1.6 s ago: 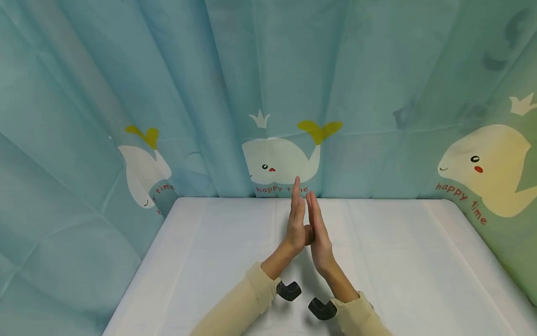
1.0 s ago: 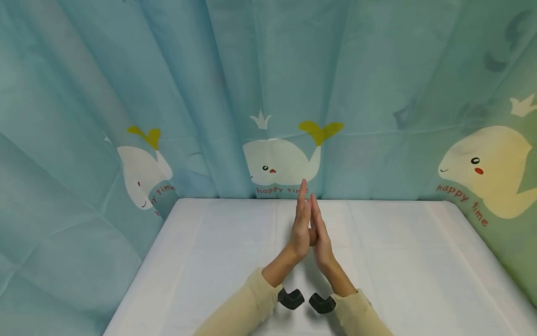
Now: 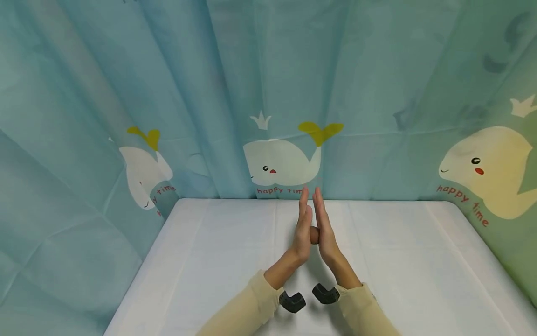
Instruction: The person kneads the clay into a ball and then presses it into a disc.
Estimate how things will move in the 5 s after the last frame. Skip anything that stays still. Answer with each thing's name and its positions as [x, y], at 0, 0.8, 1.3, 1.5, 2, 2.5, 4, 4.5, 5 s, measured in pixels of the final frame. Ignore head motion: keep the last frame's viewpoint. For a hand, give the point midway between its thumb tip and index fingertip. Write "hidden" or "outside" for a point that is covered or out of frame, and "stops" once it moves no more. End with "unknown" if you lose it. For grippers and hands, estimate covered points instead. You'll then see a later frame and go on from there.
right hand: [320, 196] [321, 200] [323, 192] [323, 195] [323, 193] [318, 202] [314, 206] [319, 199] [315, 201]

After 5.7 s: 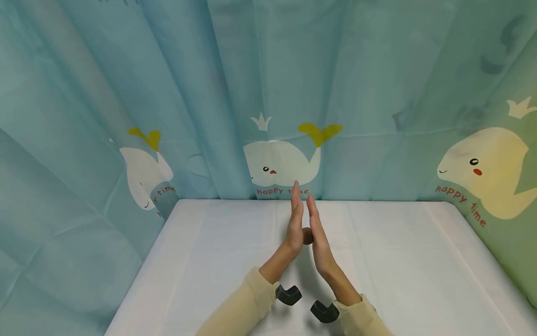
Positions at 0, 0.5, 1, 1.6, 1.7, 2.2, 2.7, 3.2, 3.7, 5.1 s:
left hand: [299, 192] [303, 196] [306, 200] [303, 197] [306, 200] [299, 190] [307, 200] [297, 191] [305, 202] [304, 201]
right hand: [313, 205] [314, 206] [318, 196] [310, 207] [313, 201] [316, 205] [321, 195] [309, 209] [319, 199] [323, 203]

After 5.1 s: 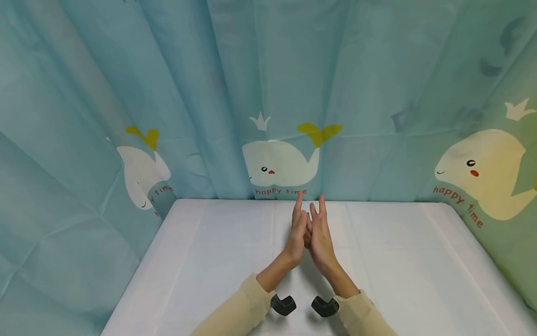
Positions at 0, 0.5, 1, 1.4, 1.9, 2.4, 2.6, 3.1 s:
left hand: [303, 201] [289, 205] unknown
right hand: [322, 204] [298, 222] [290, 236] [289, 247] [284, 246] [282, 245] stops

